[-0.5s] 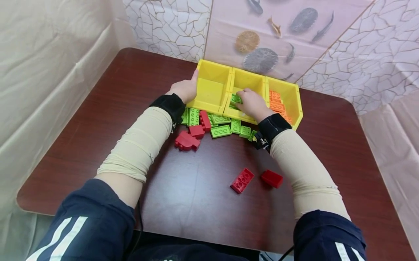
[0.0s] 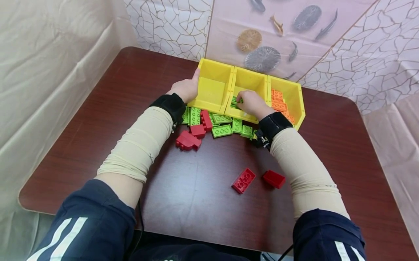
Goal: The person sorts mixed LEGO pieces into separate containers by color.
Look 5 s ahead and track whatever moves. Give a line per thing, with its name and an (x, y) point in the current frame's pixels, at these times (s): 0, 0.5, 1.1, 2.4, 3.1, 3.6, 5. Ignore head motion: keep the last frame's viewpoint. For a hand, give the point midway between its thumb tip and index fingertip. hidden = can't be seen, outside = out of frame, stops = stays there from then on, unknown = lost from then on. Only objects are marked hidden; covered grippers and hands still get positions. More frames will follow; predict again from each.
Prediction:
long green brick: hidden hidden hidden (280, 136) (282, 142) (275, 131) (239, 96)
left hand: (200, 85) (200, 85) (202, 76) (201, 86) (201, 85) (203, 77) (201, 77)
right hand: (241, 103) (240, 105) (243, 108) (281, 140) (282, 143) (278, 135) (244, 97)

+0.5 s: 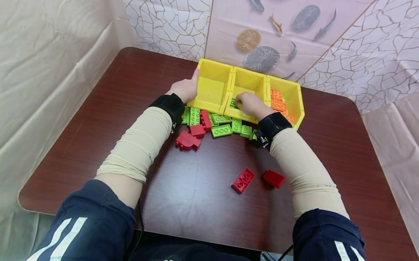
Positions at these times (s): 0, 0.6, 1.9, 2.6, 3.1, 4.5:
long green brick: hidden hidden (279, 136) (281, 142) (275, 130) (238, 95)
left hand: (199, 85) (201, 76) (200, 86) (201, 85) (202, 77) (200, 77)
right hand: (239, 104) (242, 108) (281, 139) (281, 143) (277, 134) (243, 97)

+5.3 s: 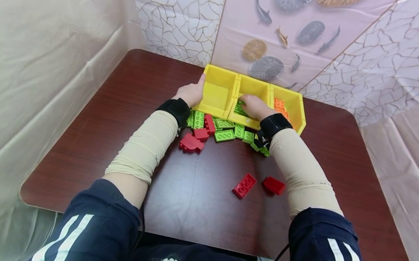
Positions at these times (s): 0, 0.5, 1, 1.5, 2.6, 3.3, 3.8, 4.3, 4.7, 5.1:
long green brick: (225, 136) (225, 136) (225, 136) (225, 136) (225, 137) (244, 119) (245, 102) (244, 96) stops
right hand: (244, 103) (256, 112) (285, 129) (242, 135) (233, 140) (249, 123) (252, 105) (250, 98) (248, 98) (246, 99)

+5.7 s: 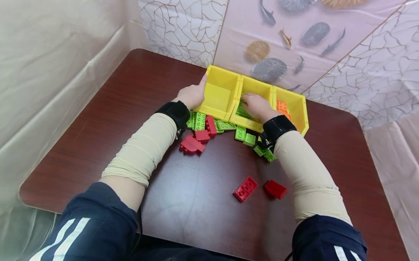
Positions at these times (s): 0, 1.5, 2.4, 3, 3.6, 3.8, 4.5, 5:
long green brick: (240, 133) (237, 139) (229, 140) (249, 114) (244, 111) stops
right hand: (245, 103) (240, 150) (243, 147) (259, 123) (254, 117) (253, 117) (252, 118) (271, 124)

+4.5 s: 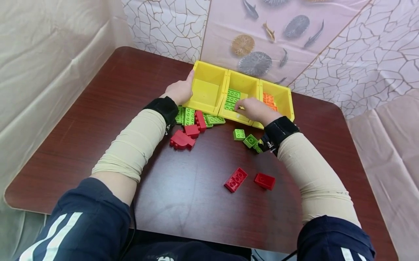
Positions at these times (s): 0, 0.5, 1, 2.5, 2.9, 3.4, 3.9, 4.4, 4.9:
small square green brick: (282, 142) (282, 142) (281, 143) (238, 97) stops
right hand: (240, 112) (257, 117) (280, 137) (239, 99) (237, 100) (234, 103) (236, 102) (252, 117) (264, 141)

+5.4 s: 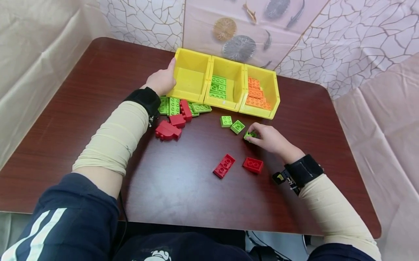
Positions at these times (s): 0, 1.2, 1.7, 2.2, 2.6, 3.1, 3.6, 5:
small square green brick: (250, 136) (224, 86) (223, 89) (222, 89) (222, 89) (222, 89) (222, 89) hidden
small square green brick: (238, 127) (238, 127) (238, 127) (238, 127) (238, 127) (237, 127) (239, 125) (219, 79)
right hand: (251, 136) (226, 90) (224, 91) (224, 92) (228, 97) (239, 125) (241, 124) (222, 80)

